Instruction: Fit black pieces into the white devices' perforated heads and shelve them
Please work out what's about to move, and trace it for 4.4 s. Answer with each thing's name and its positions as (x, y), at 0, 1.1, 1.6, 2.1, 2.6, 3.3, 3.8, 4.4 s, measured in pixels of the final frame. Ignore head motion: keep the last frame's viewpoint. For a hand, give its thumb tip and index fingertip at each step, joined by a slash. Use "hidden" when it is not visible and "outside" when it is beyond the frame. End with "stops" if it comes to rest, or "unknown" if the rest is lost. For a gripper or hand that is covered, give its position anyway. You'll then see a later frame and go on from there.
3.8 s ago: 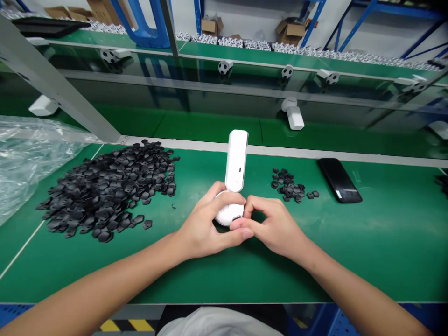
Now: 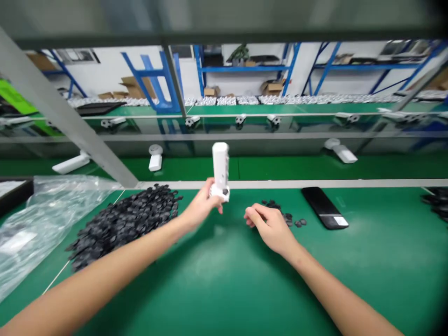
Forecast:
white device with round perforated head: (221, 173) (237, 162) stops
white device with round perforated head: (155, 157) (182, 144) (216, 235) (207, 239) (209, 244) (217, 249) stops
small black pentagon piece: hidden hidden (249, 225) (248, 227) (233, 235) (231, 231) (230, 233) (230, 236)
left hand: (225, 195)/(223, 184) (193, 139)/(191, 141) (226, 220)/(223, 213) (215, 214)/(219, 213) (221, 216)/(224, 213) (242, 239)/(228, 220) (240, 239)/(230, 223) (227, 224)/(230, 220)
right hand: (247, 209)/(247, 223) (261, 205)/(259, 211) (255, 223)/(250, 223) (251, 226)/(250, 227) (235, 238)/(231, 233) (232, 235)/(239, 240) (233, 238)/(227, 215) (258, 208)/(258, 205)

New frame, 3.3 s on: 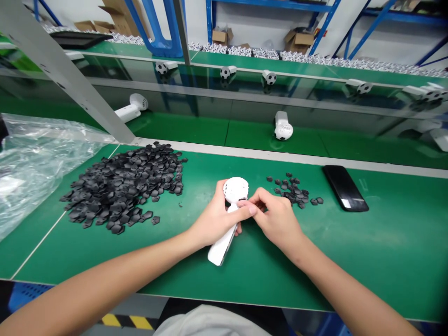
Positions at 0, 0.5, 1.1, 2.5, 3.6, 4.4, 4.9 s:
white device with round perforated head: (229, 217) (230, 221) (228, 219) (243, 198) (224, 197) (225, 183) (237, 188)
small black pentagon piece: hidden hidden hidden (254, 209) (232, 212) hidden hidden
small black pentagon piece: hidden hidden hidden hidden hidden (254, 196) (246, 207)
left hand: (257, 210)/(239, 188) (256, 210)/(242, 192) (242, 192)/(241, 188) (261, 226)/(245, 178) (245, 219)/(229, 177) (239, 204)/(233, 168) (254, 230)/(242, 179)
right hand: (244, 205)/(251, 210) (246, 208)/(240, 183) (272, 180)/(270, 176) (245, 214)/(266, 217) (286, 178)/(281, 178) (256, 200)/(252, 198) (241, 212)/(250, 218)

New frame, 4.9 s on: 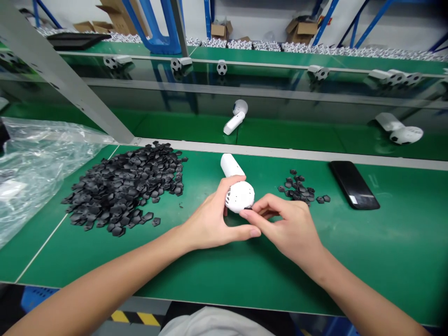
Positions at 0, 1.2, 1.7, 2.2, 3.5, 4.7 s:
white device with round perforated head: (237, 188) (226, 182) (214, 162) (221, 168) (247, 185) (240, 179)
small black pentagon piece: hidden hidden (273, 180) (247, 210) (240, 224) hidden
left hand: (256, 232)/(243, 178) (217, 184)/(222, 168) (235, 203)/(227, 172) (243, 224)/(251, 191) (247, 226)/(250, 213) (247, 220)/(235, 170)
right hand: (242, 213)/(252, 219) (283, 189)/(285, 189) (276, 179)/(273, 184) (245, 213)/(251, 218) (292, 182)/(290, 181) (280, 198)/(275, 195)

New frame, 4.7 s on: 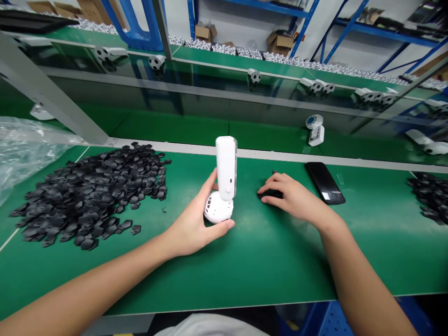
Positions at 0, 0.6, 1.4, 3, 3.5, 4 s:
white device with round perforated head: (223, 182) (206, 179) (216, 198) (232, 99) stops
white device with round perforated head: (42, 112) (42, 112) (42, 112) (119, 98) (144, 109) (262, 225)
left hand: (232, 221)/(221, 173) (235, 214)/(228, 186) (241, 223)/(233, 197) (157, 111)/(148, 104) (162, 108)/(155, 109) (248, 228)/(240, 213)
right hand: (264, 198)/(259, 195) (251, 194)/(249, 196) (229, 215)/(233, 219) (269, 177)/(265, 183) (277, 168)/(270, 176) (282, 222)/(273, 221)

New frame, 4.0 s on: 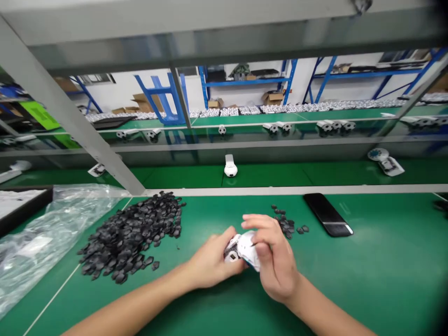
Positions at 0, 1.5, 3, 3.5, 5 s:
white device with round perforated head: (243, 250) (237, 245) (209, 249) (203, 249) (201, 226)
left hand: (247, 262)/(240, 247) (245, 278)/(246, 258) (239, 241)/(229, 234) (225, 226)/(231, 232) (227, 233)/(221, 212)
right hand: (260, 249)/(251, 247) (267, 209)/(262, 218) (235, 237)/(241, 242) (228, 238)/(227, 215) (239, 226)/(243, 227)

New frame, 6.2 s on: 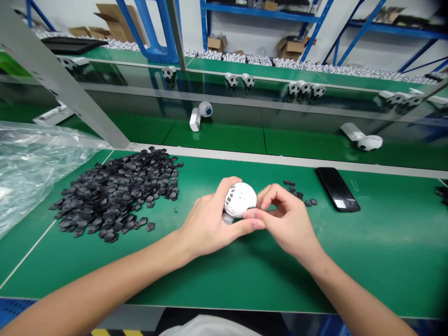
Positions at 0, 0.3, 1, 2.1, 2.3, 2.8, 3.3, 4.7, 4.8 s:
white device with round perforated head: (239, 202) (240, 203) (232, 207) (228, 188) (229, 188) (230, 191) (228, 192) (229, 175) (230, 176)
small black pentagon piece: (251, 209) (252, 211) (242, 225) hidden hidden hidden hidden hidden hidden
left hand: (255, 223)/(242, 184) (258, 224)/(242, 187) (249, 229)/(237, 189) (239, 213)/(239, 180) (246, 225)/(239, 183) (253, 222)/(239, 187) (246, 221)/(238, 190) (236, 213)/(245, 191) (241, 223)/(246, 194)
right hand: (246, 214)/(262, 209) (248, 217)/(259, 181) (295, 180)/(291, 181) (242, 209)/(245, 213) (242, 210)/(246, 215) (240, 211)/(251, 219) (259, 194)/(252, 204) (242, 209)/(245, 220) (239, 212)/(244, 221)

